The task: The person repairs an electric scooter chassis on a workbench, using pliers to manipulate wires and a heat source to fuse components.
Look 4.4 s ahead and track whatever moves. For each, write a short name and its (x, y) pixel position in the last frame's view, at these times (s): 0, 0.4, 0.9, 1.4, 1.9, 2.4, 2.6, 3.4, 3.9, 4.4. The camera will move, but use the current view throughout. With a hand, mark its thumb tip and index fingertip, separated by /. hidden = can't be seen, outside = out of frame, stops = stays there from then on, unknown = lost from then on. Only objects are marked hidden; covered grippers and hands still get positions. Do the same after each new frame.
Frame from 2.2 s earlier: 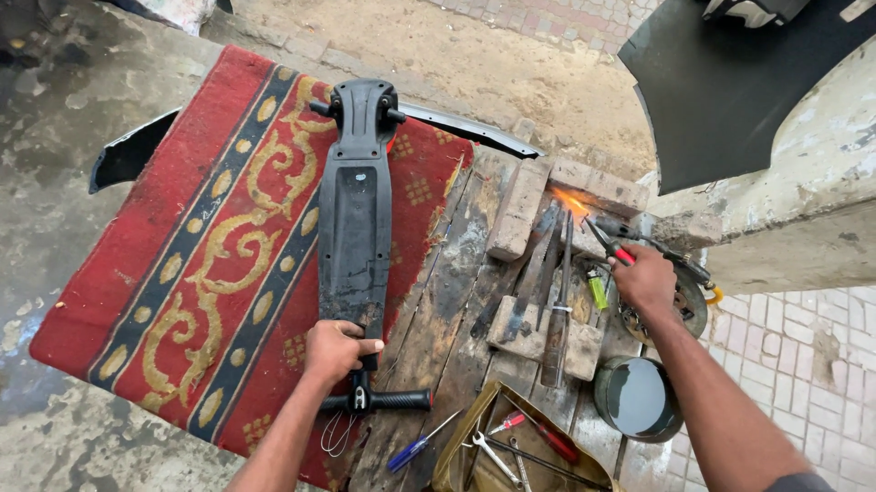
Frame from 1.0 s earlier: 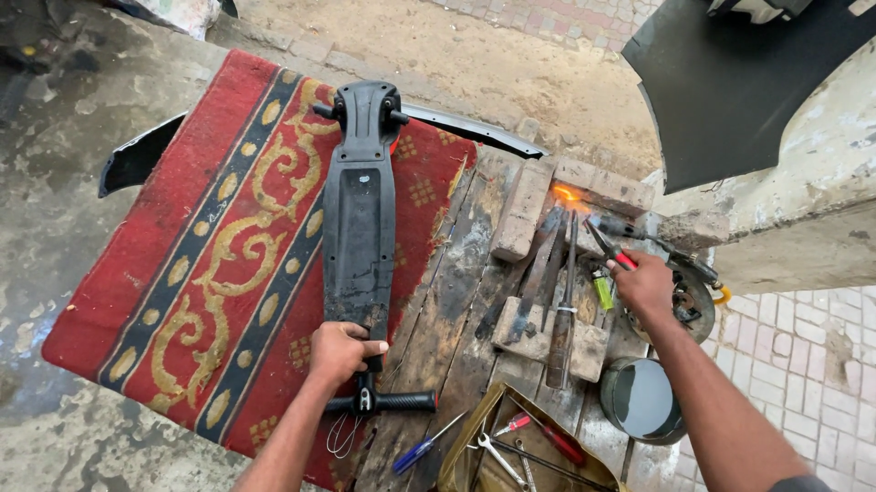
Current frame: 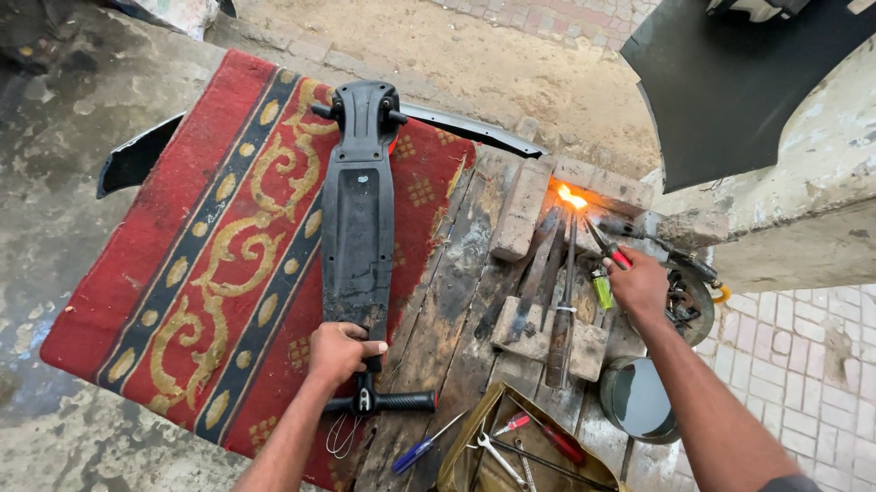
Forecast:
right hand: (600, 265)/(609, 253) (605, 265)/(614, 252) (627, 263)/(624, 241) (628, 260)/(626, 240) (621, 265)/(622, 250) (624, 265)/(618, 245) (621, 264)/(616, 247) (607, 258)/(618, 249) (600, 265)/(610, 256) (605, 264)/(612, 252)

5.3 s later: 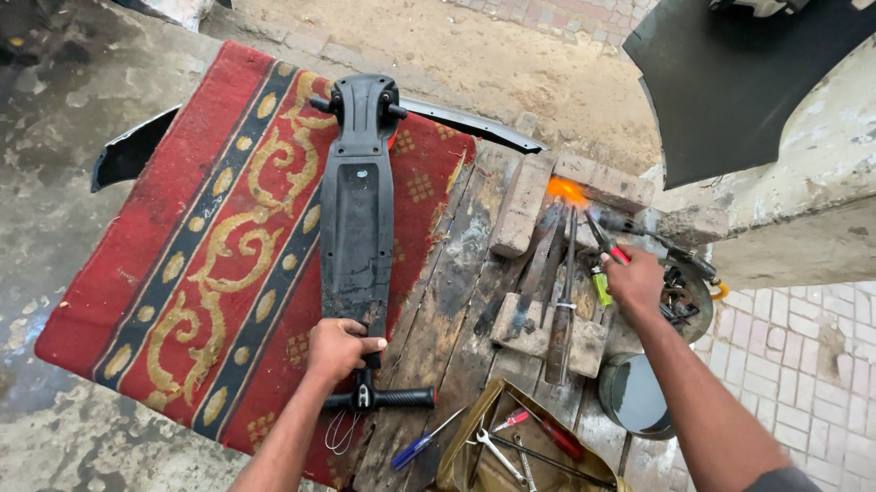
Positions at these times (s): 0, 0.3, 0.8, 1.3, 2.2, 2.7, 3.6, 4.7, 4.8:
red-handled needle-nose pliers: (615, 253) (614, 257) (614, 256) (615, 256) (422, 334) (412, 334) (398, 333) (423, 335) (424, 341)
right hand: (601, 262)/(611, 252) (598, 265)/(608, 255) (599, 265)/(608, 254) (600, 266)/(608, 257) (415, 352)/(416, 331) (415, 355)/(414, 338) (394, 352)/(400, 360) (430, 358)/(430, 348) (426, 357)/(422, 336)

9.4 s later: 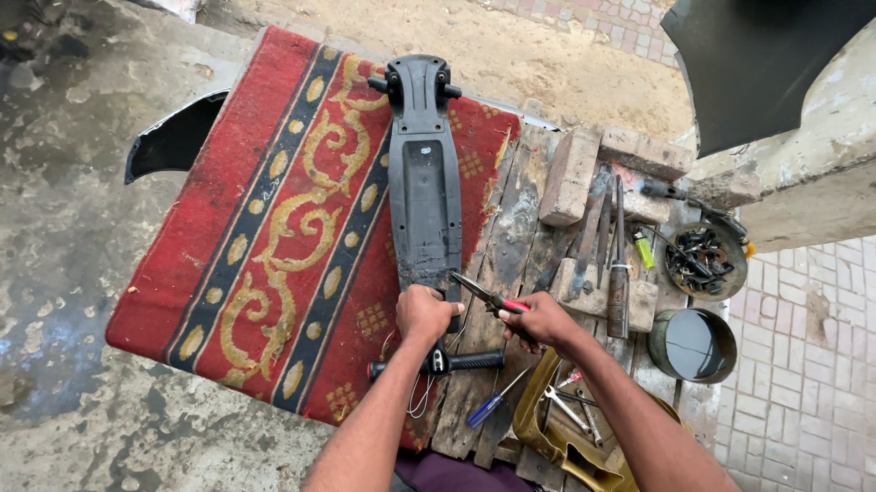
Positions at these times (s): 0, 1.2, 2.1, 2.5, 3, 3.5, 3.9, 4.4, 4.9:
red-handled needle-nose pliers: (508, 306) (578, 325) (585, 328) stops
left hand: (458, 309)/(451, 315) (456, 308)/(447, 310) (474, 308)/(460, 307) (471, 308)/(458, 310) (459, 308)/(449, 305) (443, 308)/(449, 307) stops
right hand: (507, 317)/(502, 318) (570, 330)/(591, 321) (685, 327)/(686, 343) (677, 332)/(680, 346) (550, 293)/(550, 261) (473, 321)/(452, 274) (467, 304)/(456, 260) (463, 312)/(451, 271) (475, 326)/(451, 278)

